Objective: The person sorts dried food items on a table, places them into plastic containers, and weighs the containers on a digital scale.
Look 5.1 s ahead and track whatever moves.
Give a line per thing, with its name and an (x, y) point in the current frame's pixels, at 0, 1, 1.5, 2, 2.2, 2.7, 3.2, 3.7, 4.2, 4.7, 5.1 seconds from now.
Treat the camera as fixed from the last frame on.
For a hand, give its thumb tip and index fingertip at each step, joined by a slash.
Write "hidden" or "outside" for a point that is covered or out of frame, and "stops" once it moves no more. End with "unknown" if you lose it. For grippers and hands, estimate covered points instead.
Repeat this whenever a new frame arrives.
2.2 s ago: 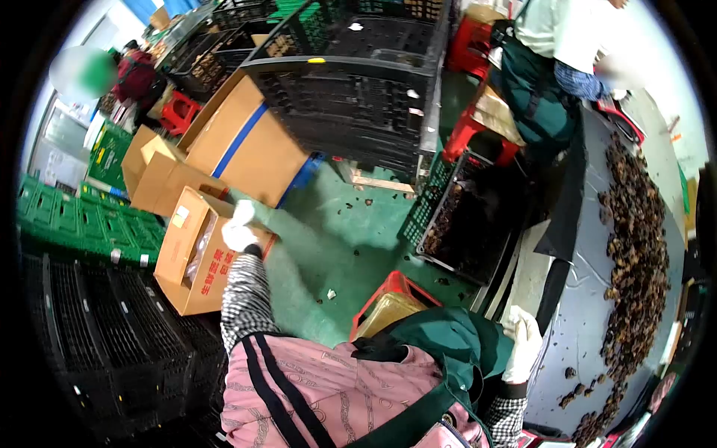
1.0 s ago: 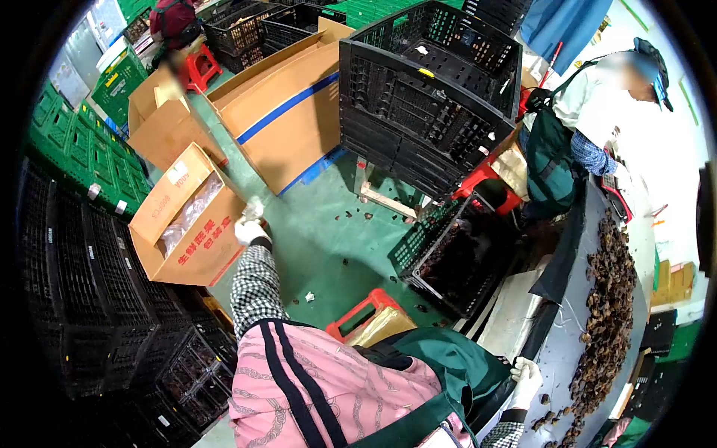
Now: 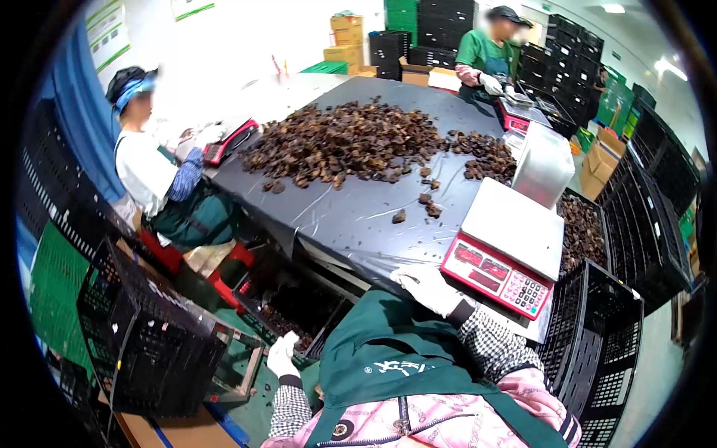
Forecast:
clear plastic clamshell container: hidden hidden hidden hidden hidden hidden hidden (549, 143) (546, 152) (529, 169) (521, 204)
left hand: (282, 344)/(282, 338) (375, 310)/(373, 307) outside/(193, 445) (280, 366)/(287, 360) (269, 412)/(271, 405) outside (366, 265)/(367, 245) (404, 217)/(407, 207) (437, 215)/(439, 203) (425, 172)/(430, 169) (441, 185)/(440, 178)
right hand: (402, 279)/(396, 276) (387, 308)/(385, 303) (342, 315)/(333, 303) (356, 302)/(347, 304) (321, 310)/(318, 314) (337, 312)/(327, 313) (509, 193)/(503, 190) (555, 166)/(552, 156) (555, 163)/(555, 158) (541, 196)/(535, 178) (520, 248)/(521, 232)

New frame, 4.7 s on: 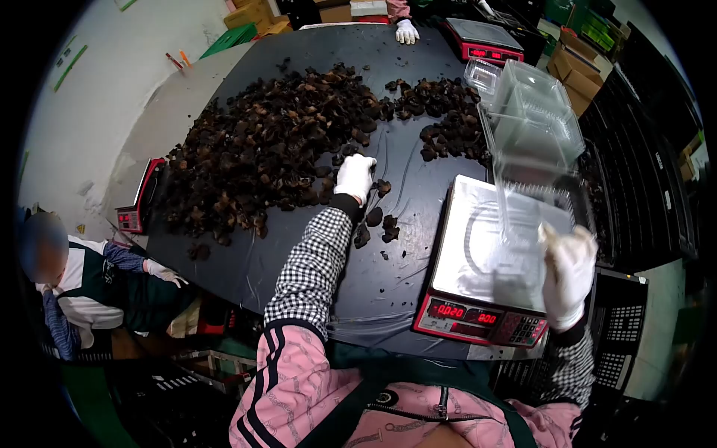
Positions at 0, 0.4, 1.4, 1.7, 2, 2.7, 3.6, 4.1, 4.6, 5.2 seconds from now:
clear plastic clamshell container: (538, 215) (518, 245) (514, 250) (513, 254) (513, 253) (518, 254) (514, 254) (513, 252) (512, 241) (512, 241)
small handful of wood ear mushrooms: (381, 221) (381, 221) (369, 219) (370, 224) (384, 232) (371, 210) (359, 210) (505, 253) (511, 260) (511, 260)
left hand: (365, 169)/(371, 161) (391, 189)/(388, 174) (368, 200)/(368, 197) (352, 215)/(353, 199) (394, 247)/(392, 211) (379, 222)/(380, 209) (368, 217)/(365, 213) (521, 247)/(525, 238) (498, 167)/(500, 154) (485, 137)/(486, 119)
right hand: (551, 247)/(546, 227) (513, 298)/(515, 284) (480, 326)/(487, 305) (471, 325)/(474, 303) (471, 328)/(473, 306) (505, 313)/(525, 289) (506, 305)/(510, 290) (504, 304)/(508, 290) (539, 350)/(552, 334) (529, 346)/(532, 339)

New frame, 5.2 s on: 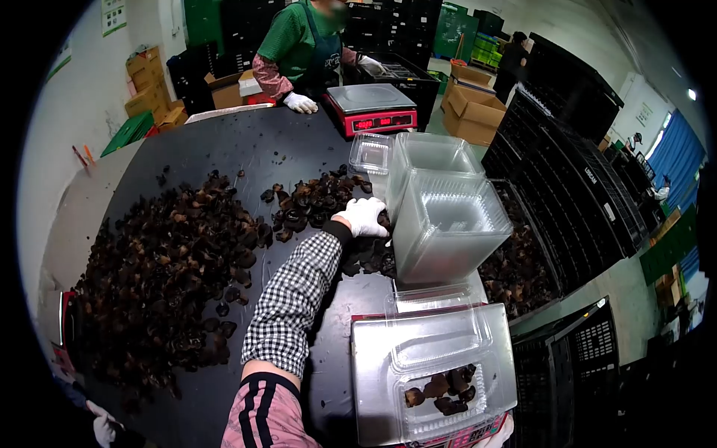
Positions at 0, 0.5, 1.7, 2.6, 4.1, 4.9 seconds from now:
left hand: (385, 236)/(383, 209) (281, 297)/(277, 256) (345, 241)/(342, 229) (347, 298)/(347, 286) (223, 334)/(199, 311) (242, 345)/(218, 318)
right hand: (496, 420)/(498, 410) (486, 432)/(504, 415) (499, 419)/(495, 410) (499, 422)/(504, 408) (500, 431)/(509, 412) (489, 428)/(503, 413)

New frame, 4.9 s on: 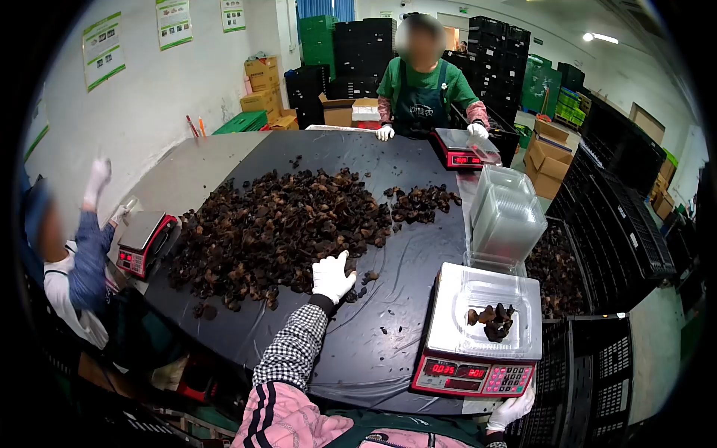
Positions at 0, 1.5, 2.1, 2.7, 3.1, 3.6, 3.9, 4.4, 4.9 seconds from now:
left hand: (354, 275)/(344, 252) (330, 209)/(318, 206) (341, 242)/(330, 235) (376, 272)/(368, 248) (261, 235)/(243, 238) (289, 242)/(274, 234) (336, 255)/(319, 238) (402, 256)/(397, 230) (392, 268)/(392, 255)

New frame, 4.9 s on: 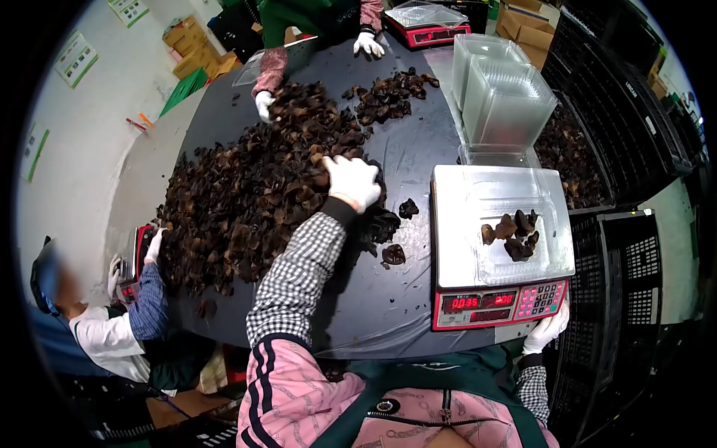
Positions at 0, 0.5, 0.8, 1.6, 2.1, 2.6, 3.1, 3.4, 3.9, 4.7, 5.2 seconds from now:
large dark wood ear mushroom clump: hidden hidden (414, 275) (412, 262) (392, 297) (397, 309) (390, 310) (395, 315) (399, 321) (399, 327) (375, 318)
left hand: (373, 186)/(370, 170) (388, 256)/(391, 229) (363, 239)/(359, 212) (406, 270)/(407, 253) (386, 288)/(382, 271) (389, 323)/(384, 291) (393, 325)/(378, 294) (402, 331)/(387, 300) (398, 336)/(395, 311) (404, 340)/(398, 313) (370, 318)/(369, 293)
right hand: (549, 313)/(559, 298) (548, 311)/(558, 298) (548, 310)/(558, 297) (545, 334)/(552, 311) (403, 332)/(409, 296) (406, 323)/(406, 299) (420, 322)/(420, 310) (418, 322)/(418, 313) (415, 332)/(415, 321) (413, 333)/(414, 320) (416, 331)/(408, 322)

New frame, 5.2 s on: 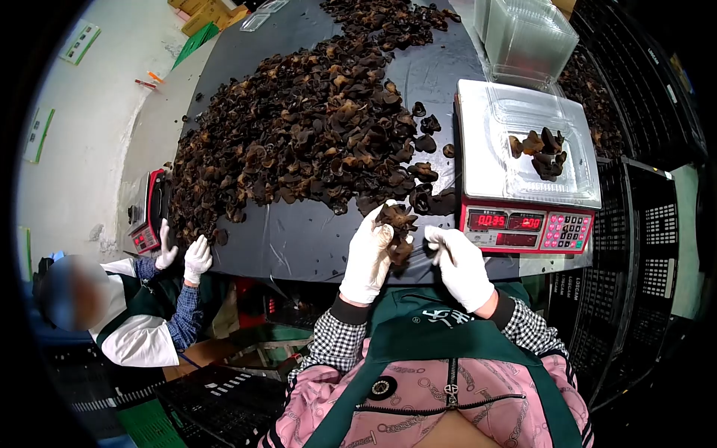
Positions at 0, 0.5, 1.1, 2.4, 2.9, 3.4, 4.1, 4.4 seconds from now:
large dark wood ear mushroom clump: (397, 228) (437, 227) (440, 243) hidden hidden hidden hidden hidden
bunch of dark wood ear pieces: hidden hidden hidden (444, 295) (458, 277) (456, 277) (447, 276) (454, 267)
left hand: (392, 226)/(391, 202) (395, 207)/(383, 174) (430, 236)/(437, 223) (331, 279)/(325, 264) (427, 233)/(431, 208) (439, 245)/(444, 226) (423, 203)/(427, 186) (447, 253)/(452, 229)
right hand: (439, 247)/(431, 236) (455, 231)/(444, 219) (454, 239)/(439, 237) (443, 278)/(425, 276) (456, 259)/(437, 260) (460, 248)/(435, 254) (453, 258)/(436, 267) (462, 253)/(443, 254)

